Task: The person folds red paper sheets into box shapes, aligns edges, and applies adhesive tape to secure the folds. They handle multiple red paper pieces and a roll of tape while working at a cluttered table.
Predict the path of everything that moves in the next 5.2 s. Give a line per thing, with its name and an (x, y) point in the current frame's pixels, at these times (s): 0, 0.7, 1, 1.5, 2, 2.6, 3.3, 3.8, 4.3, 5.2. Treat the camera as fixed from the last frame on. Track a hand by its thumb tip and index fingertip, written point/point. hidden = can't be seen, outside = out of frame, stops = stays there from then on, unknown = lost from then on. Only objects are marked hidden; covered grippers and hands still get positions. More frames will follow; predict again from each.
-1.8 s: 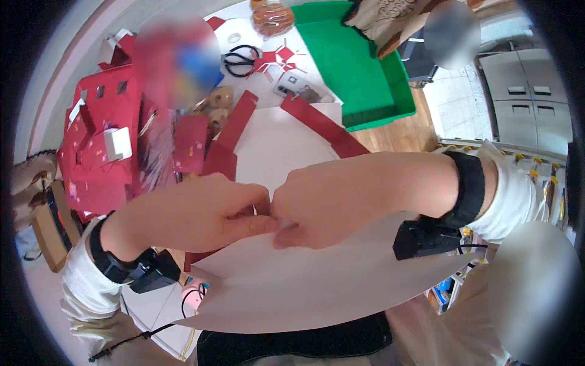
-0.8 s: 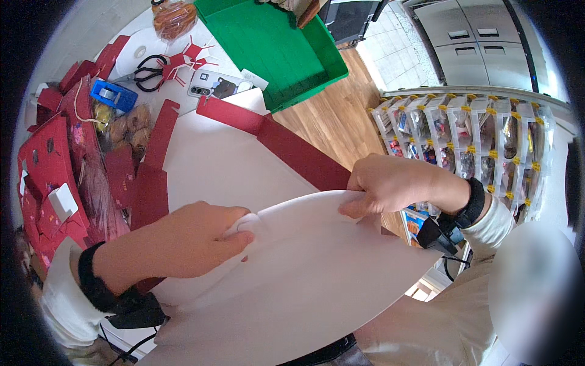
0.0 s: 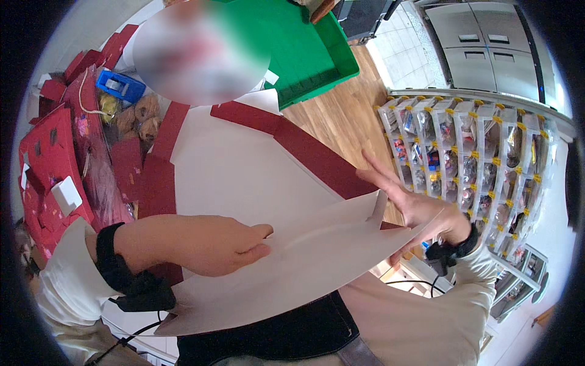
large red cardboard box blank with white inside: (261, 210) (221, 200) (208, 182) (221, 154) (192, 221) (196, 237) (201, 231) (211, 215) (213, 218) (172, 199)
left hand: (268, 252)/(258, 242) (179, 173)/(213, 205) (77, 181)/(123, 154) (106, 254)/(128, 190) (113, 206)/(137, 165) (137, 272)/(152, 254) (202, 281)/(184, 267) (227, 267)/(232, 241) (234, 265)/(268, 236) (140, 252)/(114, 208)
right hand: (389, 265)/(360, 172) (379, 184)/(359, 175) (397, 166)/(377, 151) (421, 126)/(399, 100) (302, 232)/(279, 207) (277, 240)/(280, 228) (303, 214)/(314, 200) (467, 324)/(397, 213) (309, 295)/(298, 257) (278, 197)/(254, 166)

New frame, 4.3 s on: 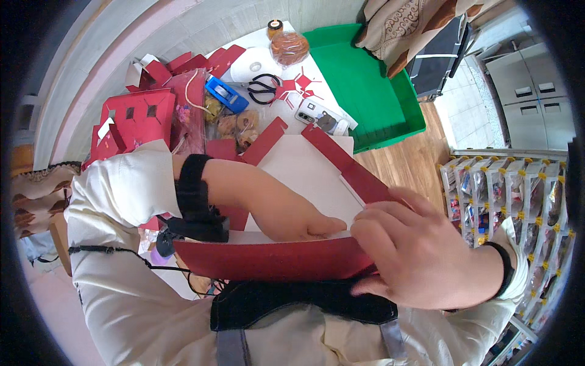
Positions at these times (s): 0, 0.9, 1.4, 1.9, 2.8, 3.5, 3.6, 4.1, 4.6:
large red cardboard box blank with white inside: (306, 206) (279, 186) (286, 175) (293, 161) (297, 176) (300, 183) (298, 183) (302, 190) (321, 190)
left hand: (308, 250)/(336, 237) (233, 221)/(223, 182) (224, 196)/(223, 172) (217, 202)/(233, 163) (222, 145)/(238, 135) (275, 171)/(282, 178) (275, 187)/(286, 183) (304, 215)/(299, 221) (320, 219)/(313, 221)
right hand: (366, 268)/(367, 230) (357, 198)/(342, 176) (346, 93)/(314, 116) (418, 97)/(376, 132) (452, 148)/(429, 161) (317, 179)/(340, 178) (318, 171)/(339, 172) (341, 201)/(355, 197) (494, 114)/(420, 108)

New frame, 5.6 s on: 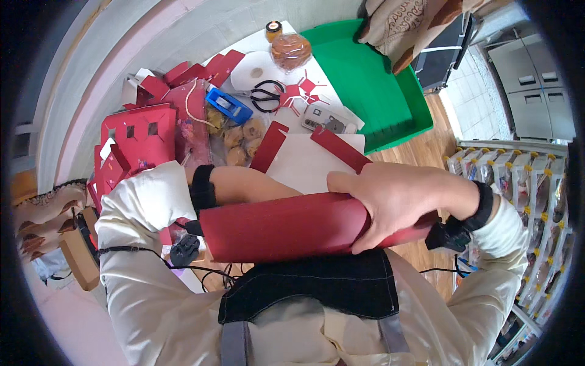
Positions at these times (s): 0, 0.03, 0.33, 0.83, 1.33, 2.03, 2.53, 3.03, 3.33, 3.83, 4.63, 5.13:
large red cardboard box blank with white inside: (306, 201) (304, 199) (301, 196) (309, 190) (309, 190) (279, 205) (299, 200) (306, 199) (304, 197) (308, 165) (334, 131) (338, 171)
left hand: (308, 243)/(323, 229) (308, 242)/(324, 230) (314, 240)/(335, 232) (314, 240)/(322, 236) (302, 227)/(312, 226) (251, 259)/(224, 206) (247, 227)/(235, 192) (240, 233)/(218, 199) (221, 232)/(209, 201) (189, 220)/(195, 194) (151, 191)/(156, 159) (169, 202)/(163, 159)
right hand: (356, 244)/(344, 195) (354, 247)/(341, 197) (336, 216)/(341, 205) (386, 225)/(346, 220) (323, 221)/(334, 217) (336, 218)/(343, 219) (366, 202)/(353, 204) (360, 223)/(343, 225) (367, 195)/(348, 207) (476, 150)/(420, 137) (490, 157)/(460, 106) (481, 135)/(454, 115)

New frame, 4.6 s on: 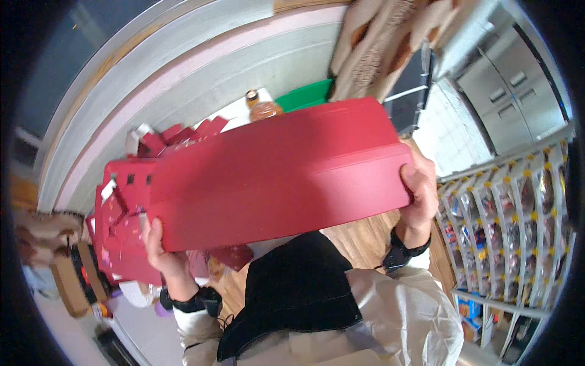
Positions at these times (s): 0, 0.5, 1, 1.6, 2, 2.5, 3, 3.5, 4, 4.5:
large red cardboard box blank with white inside: (279, 178) (284, 206) (286, 188) (277, 188) (279, 191) (289, 177) (292, 176) stops
left hand: (151, 222)/(157, 200) (165, 231)/(163, 199) (174, 254)/(157, 237) (233, 260)/(239, 246) (258, 239)/(255, 234) (278, 214)/(279, 210) (282, 215)/(284, 211) (288, 214)/(285, 213) (293, 213)/(287, 212) (290, 215)/(294, 208)
right hand: (408, 173)/(379, 142) (404, 160)/(381, 151) (495, 194)/(473, 134) (336, 250)/(324, 228) (318, 257)/(305, 234) (307, 227)/(307, 223) (309, 216)/(310, 215) stops

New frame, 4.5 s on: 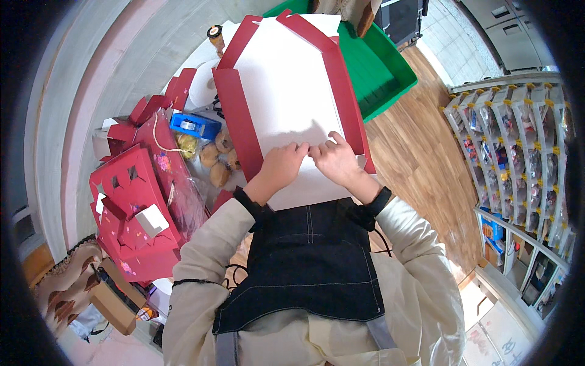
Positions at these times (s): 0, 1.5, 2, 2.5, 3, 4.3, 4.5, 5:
left hand: (298, 156)/(301, 147) (304, 164)/(303, 163) (304, 168)/(305, 161) (300, 176)/(307, 153) (254, 206)/(259, 183) (243, 114)/(223, 99) (244, 113)/(218, 98) (235, 102)/(207, 90)
right hand: (317, 154)/(320, 154) (355, 136)/(358, 123) (357, 138)/(354, 138) (358, 138)/(357, 138) (367, 143)/(361, 141) (361, 146)/(356, 140) stops

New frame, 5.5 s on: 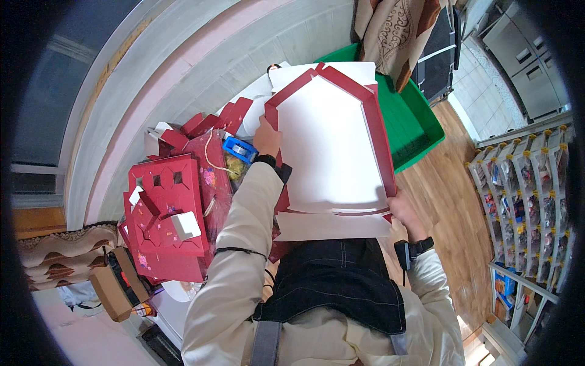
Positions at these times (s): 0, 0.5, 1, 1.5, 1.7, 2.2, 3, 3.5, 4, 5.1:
large red cardboard box blank with white inside: (329, 149) (325, 150) (326, 153) (319, 151) (320, 151) (317, 157) (326, 154) (328, 154) (328, 159) (325, 160)
left hand: (279, 131)/(264, 120) (272, 131)/(260, 123) (276, 126)/(256, 115) (261, 126)/(260, 124) (262, 125)/(262, 124) (269, 135)/(265, 131) (272, 148)/(274, 141) (276, 154)/(274, 149) (277, 152)/(275, 151) (275, 148)/(260, 132)
right hand: (387, 197)/(384, 188) (384, 200)/(381, 189) (384, 204)/(378, 188) (380, 203)/(382, 194) (382, 209)/(384, 194) (302, 163)/(302, 164) (274, 149)/(287, 148) (281, 149)/(283, 146) (298, 192)/(303, 192) (342, 166)/(348, 161)

